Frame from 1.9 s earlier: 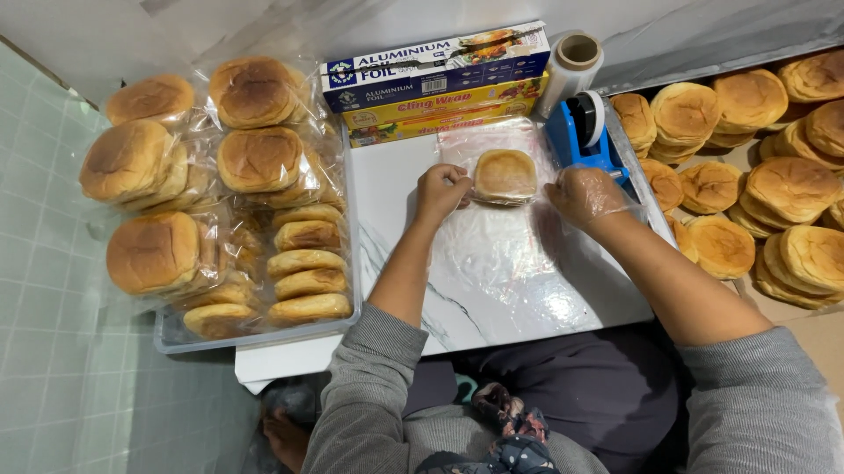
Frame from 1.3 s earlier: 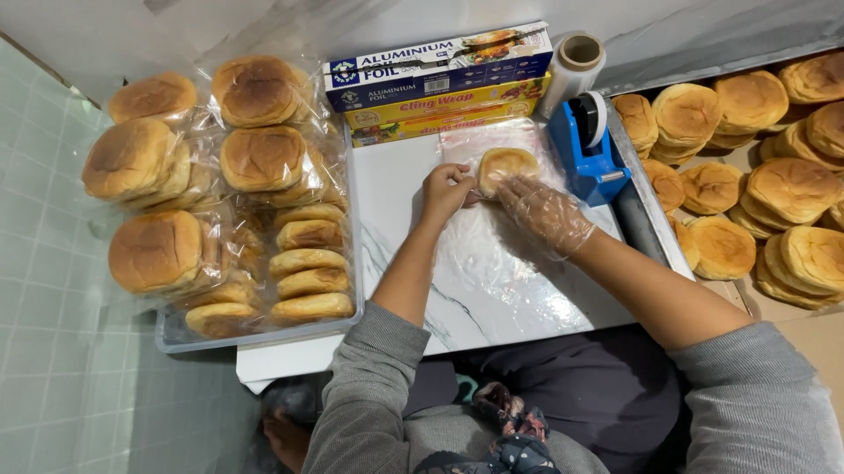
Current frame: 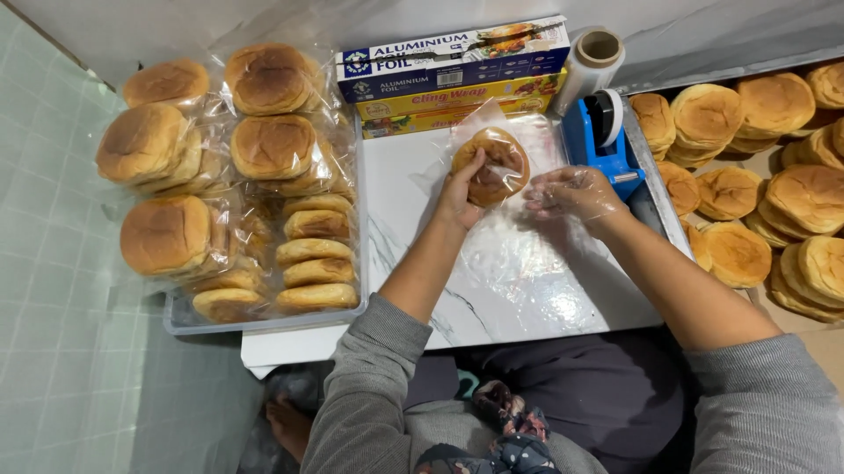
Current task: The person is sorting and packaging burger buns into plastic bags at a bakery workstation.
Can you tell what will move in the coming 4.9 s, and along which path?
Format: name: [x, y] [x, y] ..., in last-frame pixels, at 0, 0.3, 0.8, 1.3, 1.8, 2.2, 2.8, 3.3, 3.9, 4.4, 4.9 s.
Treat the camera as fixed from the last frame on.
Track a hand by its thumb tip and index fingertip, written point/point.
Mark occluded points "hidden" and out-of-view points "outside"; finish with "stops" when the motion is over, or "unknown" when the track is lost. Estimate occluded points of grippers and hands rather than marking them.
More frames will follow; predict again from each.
bun wrapped in clear plastic: [491, 166] [459, 159] [124, 220] [135, 228] [144, 232] stops
clear plastic bag: hidden hidden [508, 199] [508, 199] [508, 199] [508, 199] [508, 199] [533, 167] [565, 178] [549, 179] [539, 186]
left hand: [485, 147]/[491, 155] [440, 149]/[448, 144] [98, 237]/[82, 230] [122, 230]/[11, 263] [132, 235]/[44, 230] [473, 211]/[491, 206] [544, 208]/[545, 174] [514, 165]/[526, 135] [548, 186]/[553, 149] [522, 172]/[517, 156] [517, 168]/[505, 173]
right hand: [542, 190]/[538, 184] [547, 191]/[540, 189] [543, 190]/[538, 190] [542, 186]/[537, 193] [549, 180]/[544, 175] [575, 164]/[566, 150] [599, 141]/[596, 137] [600, 151]/[580, 145] [577, 163]/[581, 146] [576, 163]/[595, 139] [579, 168]/[569, 165]

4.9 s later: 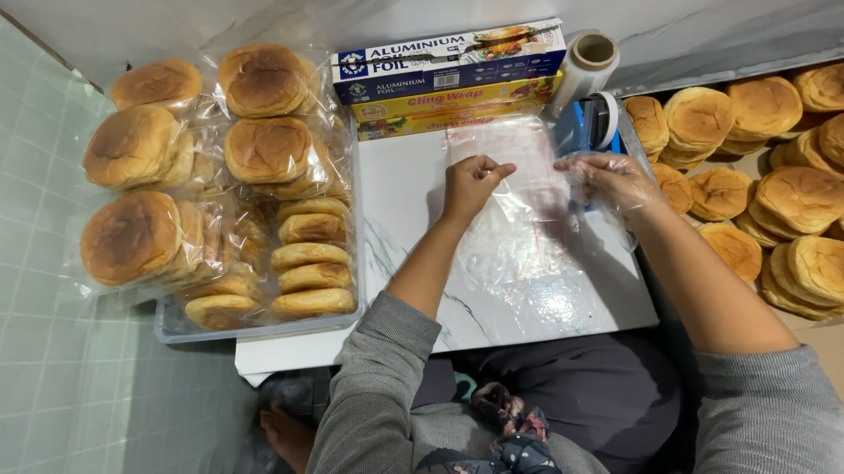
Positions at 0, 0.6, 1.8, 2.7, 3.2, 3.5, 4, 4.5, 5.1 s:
clear plastic bag: [534, 184] [540, 181] [548, 197] [547, 199] [548, 207] [537, 193] [542, 198] [544, 197] [534, 191]
left hand: [512, 167]/[500, 172] [515, 175]/[508, 157] [496, 156]/[533, 166] [507, 158]/[531, 153] [536, 198]/[537, 156] [513, 162]/[497, 124] [520, 166]/[525, 147] [518, 167]/[530, 164] [506, 158]/[525, 154]
right hand: [574, 166]/[564, 163] [606, 141]/[559, 143] [625, 235]/[533, 178] [559, 195]/[531, 158] [556, 198]/[534, 147] [567, 194]/[556, 121] [539, 205]/[526, 144] [541, 208]/[524, 147] [549, 199]/[533, 144]

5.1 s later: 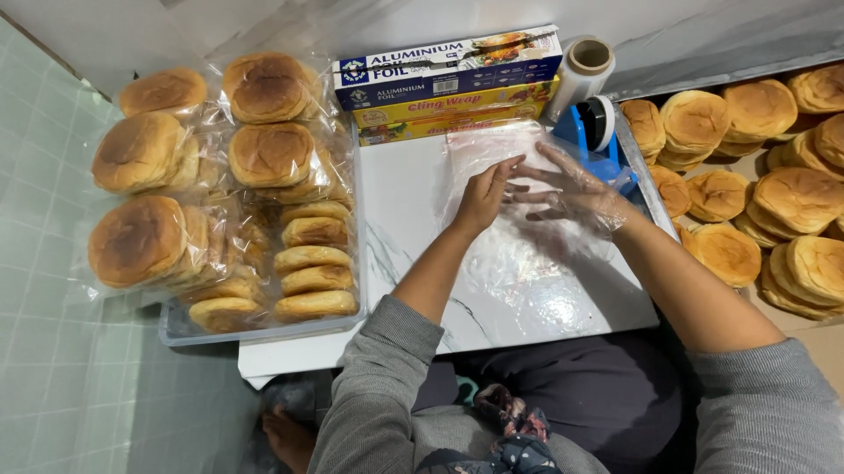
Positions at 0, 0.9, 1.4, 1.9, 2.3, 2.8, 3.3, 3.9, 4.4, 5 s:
golden burger bun: [798, 199] [798, 199] [791, 196] [788, 195] [721, 121] [564, 170] [548, 178] [532, 184] [522, 189] [490, 156]
clear plastic bag: [533, 195] [523, 179] [520, 174] [521, 172] [518, 172] [525, 182] [548, 188] [545, 193] [537, 196] [506, 154]
left hand: [506, 162]/[524, 158] [463, 147]/[486, 138] [461, 147]/[486, 135] [465, 144]/[492, 135] [459, 147]/[482, 138] [473, 149]/[495, 145] [529, 190]/[519, 153] [529, 205]/[518, 156] [518, 200]/[518, 175] [491, 151]/[492, 143]

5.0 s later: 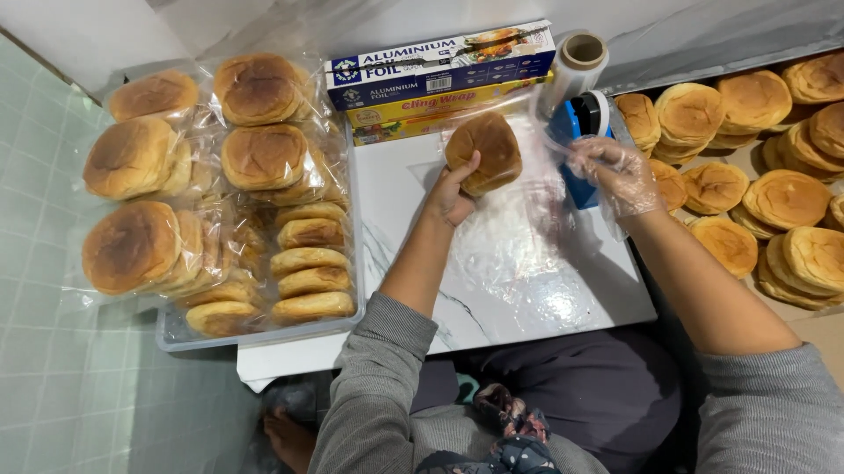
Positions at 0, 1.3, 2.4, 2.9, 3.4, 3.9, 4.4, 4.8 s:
golden burger bun: [483, 153] [534, 183] [523, 185] [509, 167] [508, 182] stops
clear plastic bag: [498, 150] [543, 171] [525, 170] [514, 167] [512, 176] stops
left hand: [483, 148]/[484, 140] [481, 157]/[496, 135] [485, 143]/[493, 151] [470, 145]/[477, 158] [474, 170]/[468, 186] [477, 189]/[473, 200] [478, 186]/[476, 198] [488, 172]/[486, 188]
right hand: [572, 162]/[579, 157] [556, 174]/[569, 153] [574, 157]/[577, 153] [547, 170]/[551, 171] [553, 185]/[555, 171] [568, 199]/[578, 192] [521, 217]/[505, 187] [524, 209]/[521, 183]

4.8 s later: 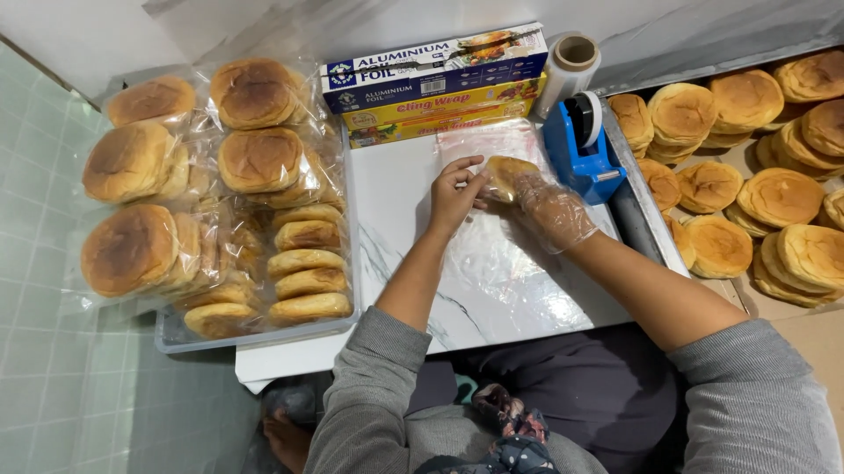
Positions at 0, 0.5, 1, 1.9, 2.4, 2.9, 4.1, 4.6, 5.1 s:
golden burger bun: [508, 180] [510, 183] [483, 171] [512, 225] [513, 232] [513, 236] [447, 161] [208, 67] [230, 83]
clear plastic bag: [508, 180] [510, 183] [480, 165] [513, 225] [514, 231] [514, 235] [446, 156] [211, 66] [233, 82]
left hand: [487, 173]/[484, 189] [507, 191]/[503, 165] [471, 156]/[480, 153] [516, 236]/[523, 200] [519, 246]/[528, 209] [516, 246]/[525, 216] [432, 164]/[441, 158] [211, 75]/[205, 71] [261, 91]/[150, 59]
right hand: [524, 209]/[520, 183] [535, 196]/[529, 183] [526, 201]/[524, 191] [539, 179]/[537, 168] [537, 186]/[534, 181] [534, 189]/[531, 189] [562, 157]/[566, 153] [563, 164]/[560, 163] [560, 164]/[558, 162]

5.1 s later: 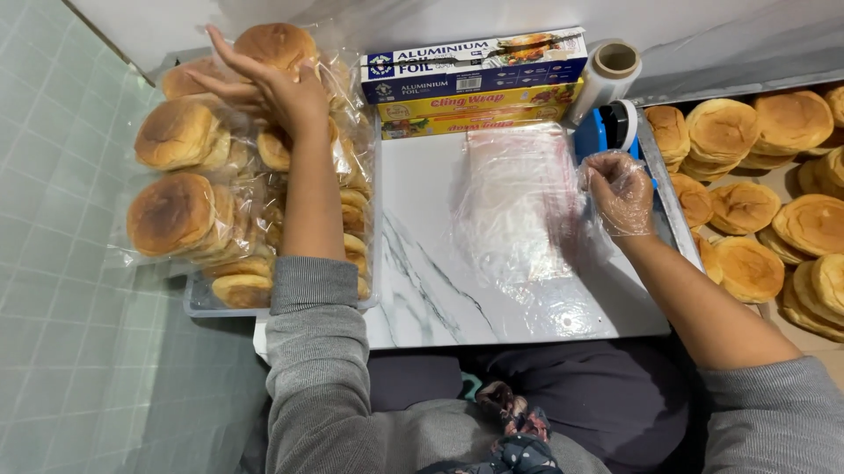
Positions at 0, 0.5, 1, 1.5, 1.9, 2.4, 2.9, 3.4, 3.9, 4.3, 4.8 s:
clear plastic bag: [517, 204] [517, 204] [517, 204] [517, 204] [525, 200] [526, 199] [569, 178] [556, 198] [547, 189] [555, 205] [563, 220]
left hand: [305, 76]/[208, 36] [414, 64]/[379, 14] [560, 240]/[556, 196] [548, 218]/[562, 200] [513, 185]/[531, 153] [535, 193]/[531, 150] [504, 163]/[520, 157] [537, 188]/[531, 184] [526, 184]/[513, 178] [531, 187]/[535, 160] [511, 171]/[547, 174]
right hand: [591, 170]/[589, 167] [579, 181]/[573, 168] [593, 168]/[587, 163] [604, 167]/[593, 165] [597, 169]/[591, 165] [547, 208]/[555, 207] [593, 185]/[610, 189] [588, 180]/[598, 178] [593, 178]/[591, 177] [589, 189]/[560, 163] [567, 186]/[545, 174]

